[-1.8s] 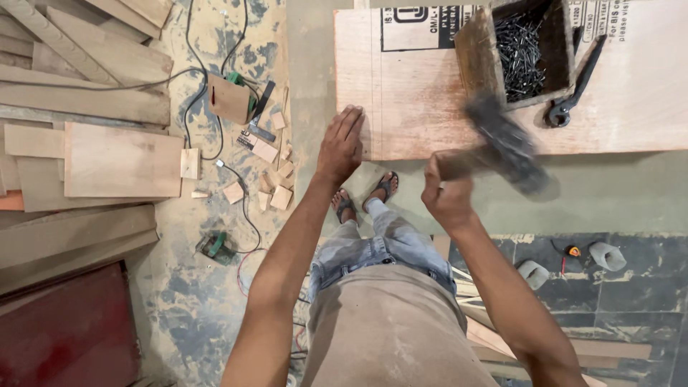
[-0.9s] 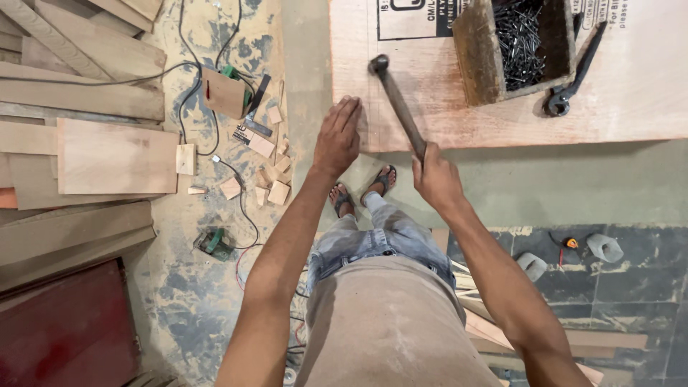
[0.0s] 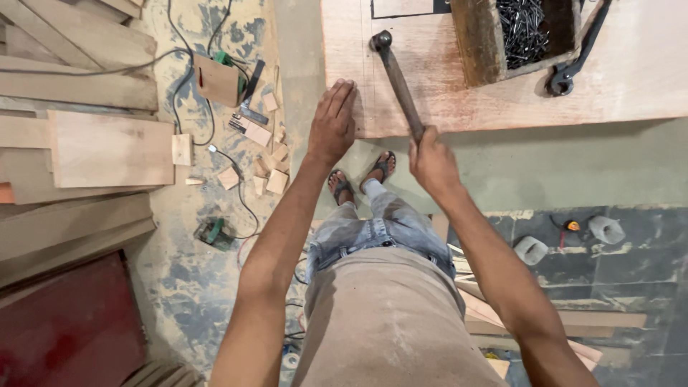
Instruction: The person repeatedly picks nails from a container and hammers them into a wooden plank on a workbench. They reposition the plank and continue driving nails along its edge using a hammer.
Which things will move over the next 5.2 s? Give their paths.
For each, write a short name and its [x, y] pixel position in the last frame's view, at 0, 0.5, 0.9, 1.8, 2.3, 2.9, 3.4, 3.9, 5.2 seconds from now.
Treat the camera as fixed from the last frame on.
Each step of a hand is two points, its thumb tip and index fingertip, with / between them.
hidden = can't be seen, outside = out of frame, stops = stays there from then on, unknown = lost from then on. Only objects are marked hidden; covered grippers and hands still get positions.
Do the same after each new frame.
ball-peen hammer with wooden handle: [400, 88] [403, 74] [389, 76] [394, 105] [399, 98] [421, 101] [420, 101] [417, 99] [390, 106]
small steel nail: hidden hidden hidden hidden [549, 47] [366, 69] [351, 74] [349, 72] [347, 77]
left hand: [345, 117]/[353, 89] [350, 114]/[359, 89] [482, 220]/[505, 200] [493, 68]/[497, 69] [529, 47]/[531, 38] [358, 60]/[354, 56] [349, 73]/[344, 67] [352, 76]/[347, 69] [348, 84]/[346, 75]
right hand: [410, 140]/[424, 132] [411, 130]/[426, 122] [404, 127]/[421, 115] [394, 133]/[403, 112] [410, 132]/[402, 134] [421, 117]/[418, 131] [421, 115]/[416, 126] [419, 116]/[414, 123] [407, 149]/[420, 138]

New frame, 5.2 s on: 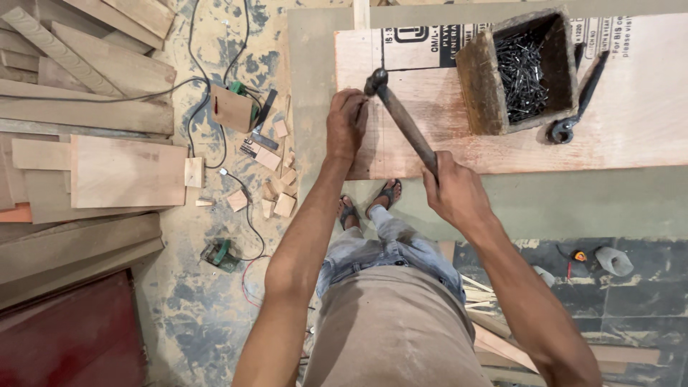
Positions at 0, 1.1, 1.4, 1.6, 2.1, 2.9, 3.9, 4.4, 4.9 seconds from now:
ball-peen hammer with wooden handle: [406, 126] [503, 122] [419, 121] [490, 109] [601, 139] [444, 98] [634, 219] [522, 175] [423, 125]
small steel nail: [365, 98] [377, 112] [389, 95] [389, 95] [389, 95] [389, 95] [389, 95] hidden hidden
left hand: [364, 104]/[362, 95] [375, 120]/[374, 112] [387, 162]/[390, 148] [393, 168]/[397, 148] stops
right hand: [423, 168]/[436, 157] [471, 189]/[479, 180] [431, 165]/[447, 157] [467, 177]/[485, 164] [490, 172]/[487, 171] [451, 170]/[468, 163] [484, 185]/[488, 177] [459, 175]/[471, 165] [433, 173]/[442, 162]

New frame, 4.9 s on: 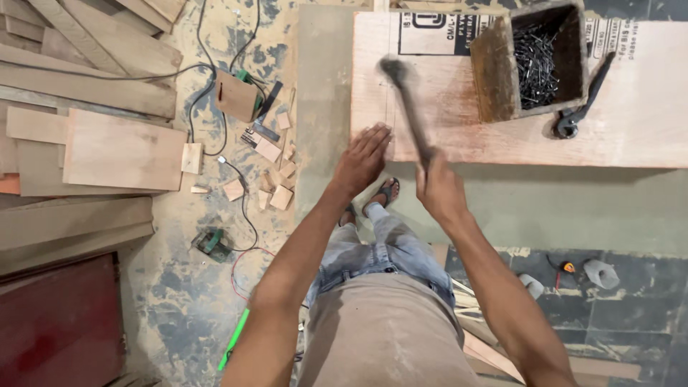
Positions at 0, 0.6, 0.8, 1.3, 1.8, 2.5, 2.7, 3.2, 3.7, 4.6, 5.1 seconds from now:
ball-peen hammer with wooden handle: [410, 113] [494, 119] [438, 119] [406, 105] [396, 114] [452, 129] [403, 113] [413, 96] [394, 99] [431, 123] [405, 111]
left hand: [378, 155]/[387, 135] [324, 99]/[345, 95] [323, 110]/[344, 102] [366, 128]/[351, 113] [363, 131]/[344, 114] [360, 137]/[352, 109] [359, 136]/[353, 108] [359, 136]/[351, 109] [357, 135]/[350, 108] [371, 123]/[366, 91] [367, 122]/[358, 89]
right hand: [416, 160]/[426, 149] [448, 172]/[457, 164] [416, 150]/[429, 145] [408, 144]/[417, 137] [402, 159]/[416, 149] [414, 162]/[426, 152] [407, 159]/[420, 149] [413, 155]/[426, 148] [398, 153]/[412, 143] [419, 156]/[425, 160] [411, 158]/[421, 151]

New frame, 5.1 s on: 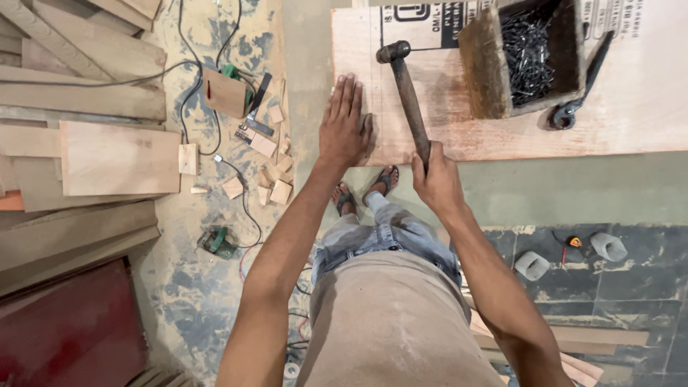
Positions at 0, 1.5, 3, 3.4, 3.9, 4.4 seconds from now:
ball-peen hammer with wooden handle: [410, 105] [402, 102] [439, 95] [565, 100] [577, 51] outside
wooden box of nails: [522, 58] [522, 58] [522, 58] [522, 58] [492, 32] [570, 37]
black metal pincers: [581, 91] [581, 91] [581, 91] [581, 91] [582, 60] outside
left hand: [370, 118]/[359, 84] [347, 119]/[325, 86] [374, 164]/[375, 129] [478, 99]/[452, 80] [450, 56]/[442, 60] [522, 58]/[519, 58]
right hand: [417, 155]/[428, 148] [399, 131]/[404, 136] [435, 117]/[433, 117] [543, 152]/[554, 147] [549, 104]/[580, 95] outside

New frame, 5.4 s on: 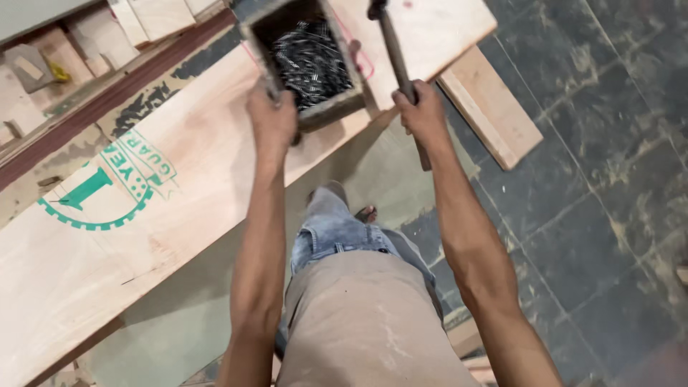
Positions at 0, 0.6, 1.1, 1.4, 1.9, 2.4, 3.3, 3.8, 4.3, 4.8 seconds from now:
ball-peen hammer with wooden handle: [399, 70] [409, 45] [400, 49] [406, 56] [398, 52] [448, 5] outside outside outside outside
wooden box of nails: [308, 62] [322, 68] [329, 79] stops
left hand: [283, 97]/[285, 91] [300, 81]/[282, 67] [320, 94]/[318, 79] [320, 94]/[319, 86] [332, 62]/[329, 55] [383, 16]/[378, 15] [381, 24]/[379, 17] stops
right hand: [395, 97]/[401, 102] [405, 73]/[408, 76] [406, 74]/[408, 77] [406, 79]/[409, 82] [402, 70]/[407, 75] [450, 25]/[456, 30] outside outside outside outside

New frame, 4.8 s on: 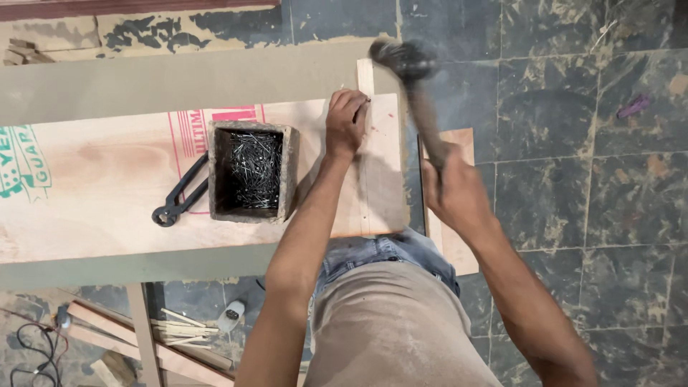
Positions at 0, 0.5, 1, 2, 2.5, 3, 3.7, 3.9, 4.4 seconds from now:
ball-peen hammer with wooden handle: [423, 113] [403, 118] [410, 112] [407, 121] [408, 119] [418, 102] [491, 149] [434, 112] [385, 104]
left hand: [362, 106]/[364, 99] [362, 107]/[363, 100] [353, 131]/[354, 115] [348, 136]/[349, 114] [351, 133]/[349, 113] [350, 132]/[349, 111] [350, 130]/[350, 109] stops
right hand: [424, 164]/[438, 154] [417, 161]/[430, 154] [420, 156]/[432, 148] [420, 152]/[431, 147] [423, 158]/[434, 148] [432, 158]/[441, 147] [436, 152]/[441, 146] [439, 164]/[448, 153] [408, 160]/[418, 143]

